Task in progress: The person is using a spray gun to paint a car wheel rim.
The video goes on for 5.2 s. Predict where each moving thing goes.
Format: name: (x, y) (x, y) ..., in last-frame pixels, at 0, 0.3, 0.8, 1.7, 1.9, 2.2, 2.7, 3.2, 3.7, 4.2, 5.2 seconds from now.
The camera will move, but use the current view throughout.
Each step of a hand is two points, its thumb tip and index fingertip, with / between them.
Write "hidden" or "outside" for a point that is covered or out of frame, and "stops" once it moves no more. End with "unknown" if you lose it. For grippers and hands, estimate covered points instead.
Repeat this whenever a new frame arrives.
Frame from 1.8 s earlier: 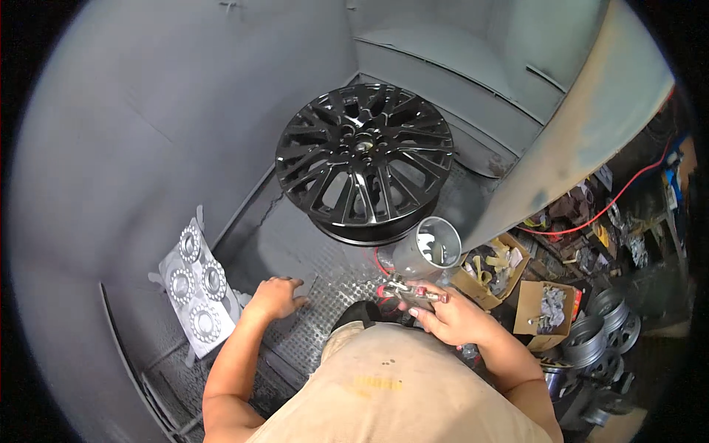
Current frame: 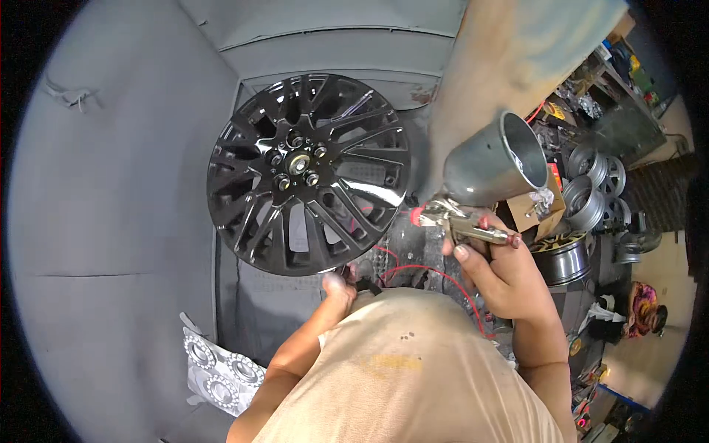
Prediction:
spray gun with metal cup: (461, 210) (477, 173) (463, 157) (491, 116) (470, 132) (425, 151) (497, 137) (461, 150) (438, 147) (493, 129) (480, 152)
left hand: (332, 266)/(337, 257) (344, 259)/(352, 251) (354, 258)/(364, 250) (341, 264)/(353, 260) (336, 268)/(346, 265) (326, 270)/(337, 264) (305, 263)/(314, 261) (295, 261)/(302, 258) (327, 270)/(335, 265) (303, 262)/(314, 263) (311, 262)/(319, 260)
right hand: (463, 249)/(456, 234) (474, 215)/(471, 194) (463, 195)/(460, 185) (486, 144)/(486, 126) (466, 165)/(463, 150) (424, 192)/(415, 182) (486, 168)/(487, 153) (459, 181)/(462, 164) (432, 177)/(430, 159) (486, 157)/(489, 145) (473, 181)/(476, 165)

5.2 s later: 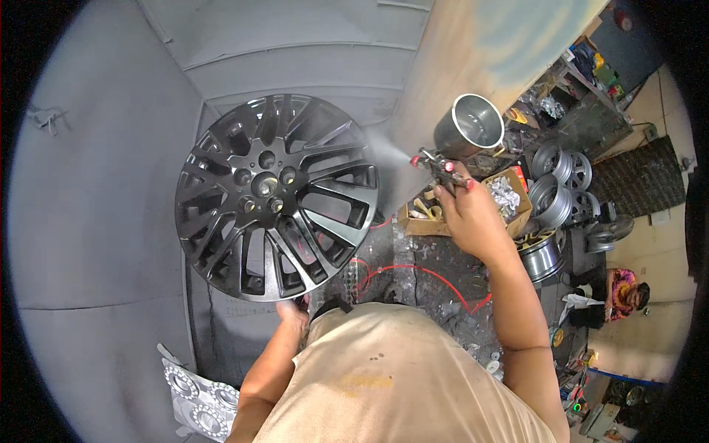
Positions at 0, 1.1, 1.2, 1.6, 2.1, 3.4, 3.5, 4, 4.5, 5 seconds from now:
spray gun with metal cup: (446, 162) (427, 159) (443, 158) (432, 154) (418, 171) (450, 164) (460, 160) (411, 188) (437, 181) (415, 194)
left hand: (283, 285)/(291, 282) (293, 287)/(303, 280) (289, 285)/(300, 280) (267, 278)/(277, 274) (284, 282)/(296, 280) (289, 287)/(297, 282) (286, 286)/(293, 282) (274, 288)/(282, 283) (292, 290)/(298, 285) (271, 289)/(279, 286)
right hand: (442, 190)/(443, 175) (422, 187)/(422, 169) (437, 185)/(437, 166) (428, 184)/(431, 168) (408, 202)/(404, 186) (444, 193)/(443, 178) (451, 188)/(454, 173) (406, 223)/(401, 205) (430, 209)/(430, 193) (411, 224)/(411, 202)

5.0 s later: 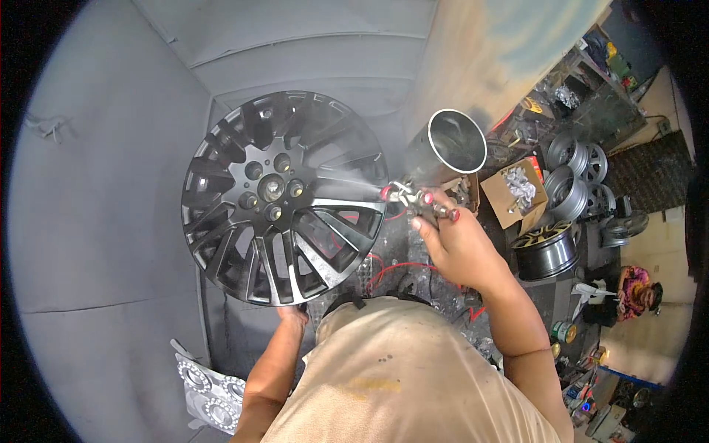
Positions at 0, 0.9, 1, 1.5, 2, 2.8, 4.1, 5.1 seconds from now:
black alloy wheel rim: (275, 189) (267, 197) (265, 197) (263, 201) (259, 202) (259, 200) (271, 192) (270, 185)
spray gun with metal cup: (424, 190) (425, 186) (403, 201) (398, 215) (367, 232) (454, 254) (417, 291) (329, 327)
left hand: (282, 283)/(290, 280) (266, 287)/(275, 282) (258, 286)/(267, 277) (284, 286)/(297, 289) (264, 283)/(274, 276) (302, 293)/(313, 289) (263, 291)/(265, 286) (279, 286)/(277, 287)
right hand: (420, 222)/(419, 198) (419, 217)/(423, 202) (399, 230)/(400, 214) (388, 246)/(388, 223) (365, 261)/(363, 239) (440, 272)/(439, 263) (404, 309)/(404, 294) (343, 355)/(338, 340)

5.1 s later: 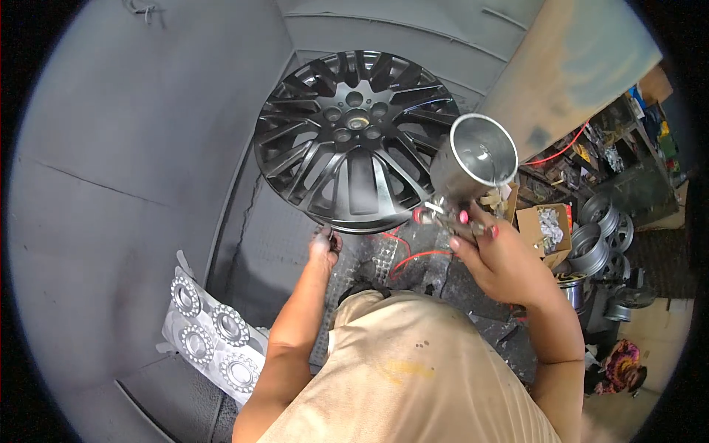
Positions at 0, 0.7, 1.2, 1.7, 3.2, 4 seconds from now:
spray gun with metal cup: (455, 208) (478, 157) (469, 225) (485, 157) (484, 193) (476, 200)
left hand: (327, 225)/(324, 226) (344, 229)/(347, 228) (339, 225)/(340, 224) (345, 227)/(349, 227) (354, 228)/(357, 229) (353, 228)/(358, 229)
right hand: (460, 243)/(457, 227) (475, 190)/(476, 167) (472, 260)/(463, 237) (483, 191)/(488, 168) (484, 226)/(486, 208) (478, 234)/(471, 209)

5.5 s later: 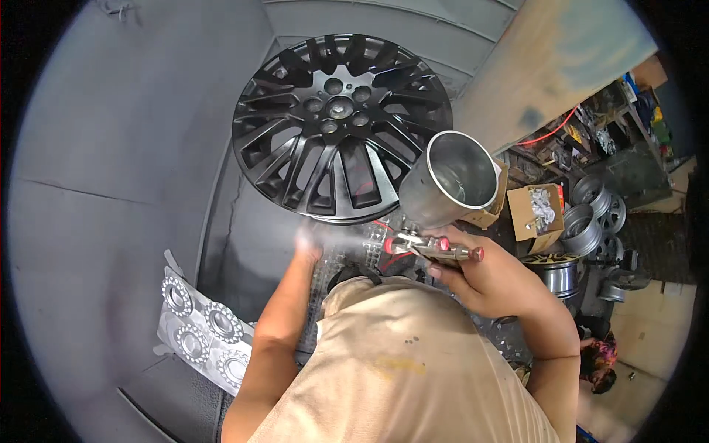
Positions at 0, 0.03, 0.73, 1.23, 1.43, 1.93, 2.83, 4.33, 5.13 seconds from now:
black alloy wheel rim: (341, 112) (338, 113) (335, 112) (339, 111) (340, 111) (338, 111) (328, 113) (327, 121) (342, 127)
spray gun with metal cup: (431, 233) (426, 233) (435, 225) (442, 165) (427, 205) (431, 172) (502, 191) (482, 160) (453, 103)
left hand: (316, 221)/(320, 219) (312, 219)/(316, 217) (336, 230)/(338, 229) (300, 213)/(305, 212) (309, 216)/(314, 217) (352, 229)/(353, 229) (336, 224)/(341, 227) (282, 222)/(288, 221) (295, 198)/(298, 195)
right hand: (433, 270)/(418, 243) (428, 274)/(412, 247) (440, 267)/(434, 242) (441, 202)/(441, 176) (432, 243)/(433, 219) (431, 214)/(433, 185) (487, 213)/(483, 202) (481, 208)/(468, 188) (450, 135)/(448, 118)

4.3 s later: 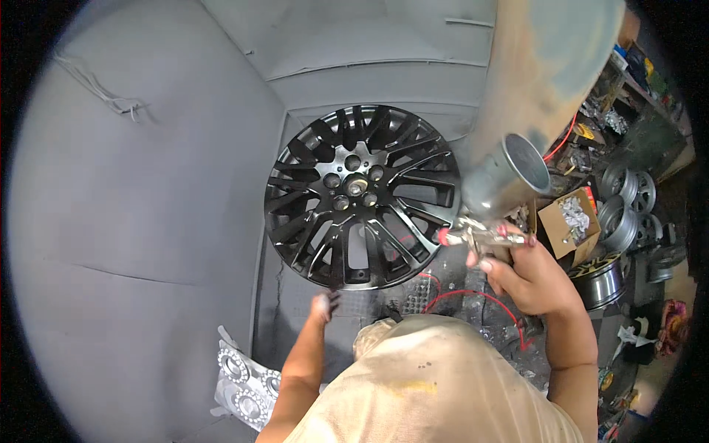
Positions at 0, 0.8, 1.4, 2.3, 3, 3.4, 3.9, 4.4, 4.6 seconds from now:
black alloy wheel rim: (357, 189) (370, 195) (356, 199) (361, 192) (346, 196) (350, 193) (353, 191) (359, 193) (362, 192)
spray gun with metal cup: (485, 224) (449, 180) (462, 170) (495, 196) (539, 216) (530, 236) (505, 244) (500, 192) (514, 211)
left hand: (329, 289)/(335, 287) (338, 268)/(340, 264) (342, 295)/(346, 295) (320, 259)/(328, 252) (381, 296)/(383, 297) (384, 292)/(387, 293) (387, 288)/(390, 289) (382, 292)/(387, 292) (381, 292)/(384, 290)
right hand: (488, 268)/(476, 252) (450, 212)/(447, 195) (470, 209)/(466, 192) (492, 226)/(489, 210) (532, 238)/(530, 224) (524, 261)/(523, 241) (496, 274)/(495, 250) (492, 226)/(493, 205) (511, 240)/(511, 221)

